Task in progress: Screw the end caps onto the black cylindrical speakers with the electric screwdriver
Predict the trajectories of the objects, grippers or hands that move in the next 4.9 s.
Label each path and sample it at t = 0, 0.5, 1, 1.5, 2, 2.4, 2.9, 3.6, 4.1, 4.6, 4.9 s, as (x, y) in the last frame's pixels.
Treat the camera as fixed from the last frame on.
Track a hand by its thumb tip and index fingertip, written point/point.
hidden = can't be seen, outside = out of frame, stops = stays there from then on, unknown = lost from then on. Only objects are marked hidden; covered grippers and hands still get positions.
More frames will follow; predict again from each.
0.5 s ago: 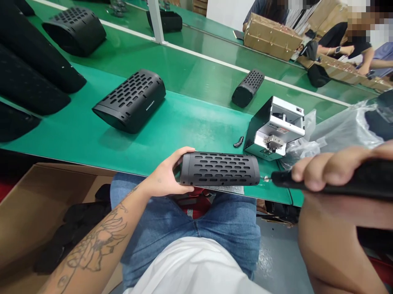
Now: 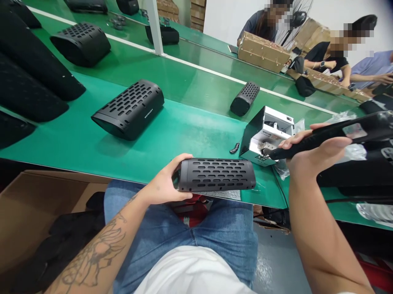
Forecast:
black electric screwdriver: (332, 136) (314, 150) (274, 185) (273, 178) (326, 145) (330, 140) (336, 148) (204, 197) (200, 197) (311, 137) (334, 124)
black cylindrical speaker: (215, 175) (215, 176) (211, 176) (209, 177) (216, 175) (217, 176) (218, 176) (204, 178) (203, 178) (212, 178) (222, 184)
left hand: (192, 195)/(191, 157) (193, 196)/(192, 157) (193, 196)/(193, 158) (193, 197)/(193, 159) (194, 196)/(194, 159) (195, 196)/(194, 159) (195, 196)/(194, 158) (198, 199)/(196, 158) (198, 199)/(196, 159) (200, 204)/(186, 173) (209, 248)/(220, 224)

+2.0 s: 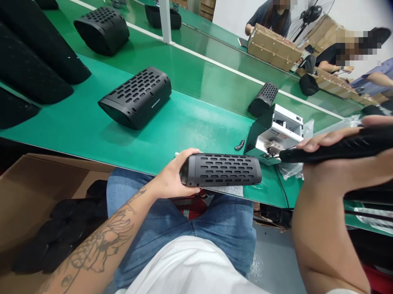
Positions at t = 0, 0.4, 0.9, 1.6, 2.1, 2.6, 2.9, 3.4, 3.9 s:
black electric screwdriver: (344, 145) (346, 141) (352, 150) (238, 185) (235, 185) (334, 135) (354, 125) (378, 148) (383, 190)
black cylindrical speaker: (222, 170) (223, 171) (224, 170) (211, 171) (210, 171) (219, 171) (228, 178) (231, 180) (223, 170)
left hand: (198, 189)/(200, 152) (199, 189)/(201, 152) (200, 190)/(201, 151) (203, 192)/(203, 152) (203, 192)/(203, 153) (204, 198)/(193, 166) (211, 240)/(224, 217) (225, 190)/(244, 170) (227, 186)/(228, 157)
right hand: outside/(357, 122) (381, 145)/(329, 132) outside/(364, 134) unknown

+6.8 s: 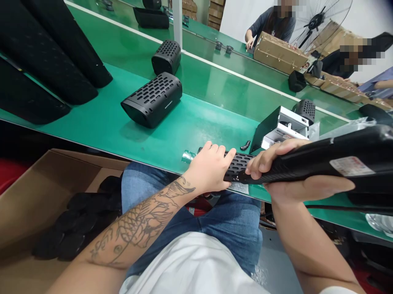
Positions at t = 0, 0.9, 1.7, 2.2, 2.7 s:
black electric screwdriver: (322, 159) (341, 142) (298, 145) (251, 148) (252, 148)
black cylindrical speaker: (232, 167) (236, 166) (230, 166) (208, 166) (209, 167)
left hand: (228, 181)/(232, 150) (229, 181)/(232, 150) (209, 183)/(209, 144) (210, 183)/(210, 149) (211, 183)/(211, 150)
right hand: (380, 191)/(279, 153) outside/(340, 126) unknown

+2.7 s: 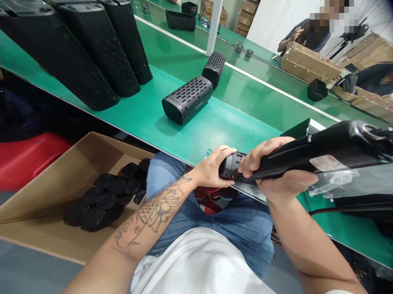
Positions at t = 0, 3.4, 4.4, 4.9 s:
black electric screwdriver: (310, 154) outside outside (381, 155)
black cylindrical speaker: (238, 167) (299, 110) stops
black cylindrical speaker: (214, 68) (253, 170) stops
left hand: (232, 183)/(236, 152) (221, 179)/(230, 150) stops
right hand: (311, 180)/(267, 154) outside/(389, 186) outside outside/(365, 147)

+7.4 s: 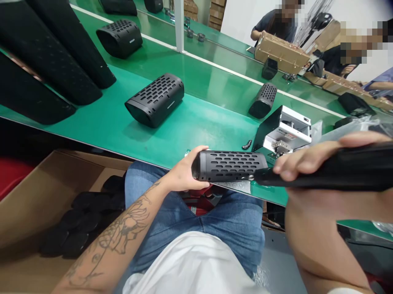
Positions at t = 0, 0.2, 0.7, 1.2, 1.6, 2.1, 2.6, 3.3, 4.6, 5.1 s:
black electric screwdriver: (335, 168) (306, 159) (256, 150) (254, 155) (370, 115) (371, 139) outside (352, 165) (358, 164) (333, 162)
black cylindrical speaker: (230, 167) (222, 167) (215, 167) (211, 165) (226, 174) (235, 173) (226, 162) (226, 163) (233, 164) (230, 164)
left hand: (207, 185)/(207, 148) (208, 186)/(208, 148) (208, 186)/(208, 149) (208, 185)/(206, 149) (215, 225)/(207, 198) (238, 194)/(251, 166) (244, 179)/(241, 150) (244, 180)/(241, 151) (223, 177)/(225, 149) (222, 179)/(224, 148)

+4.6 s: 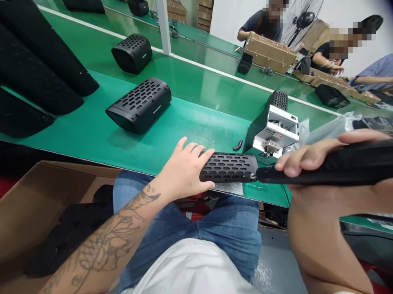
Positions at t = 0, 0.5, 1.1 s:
black electric screwdriver: (335, 166) (306, 168) (288, 161)
right hand: outside/(341, 138) (326, 186)/(271, 155) (283, 184)/(251, 160)

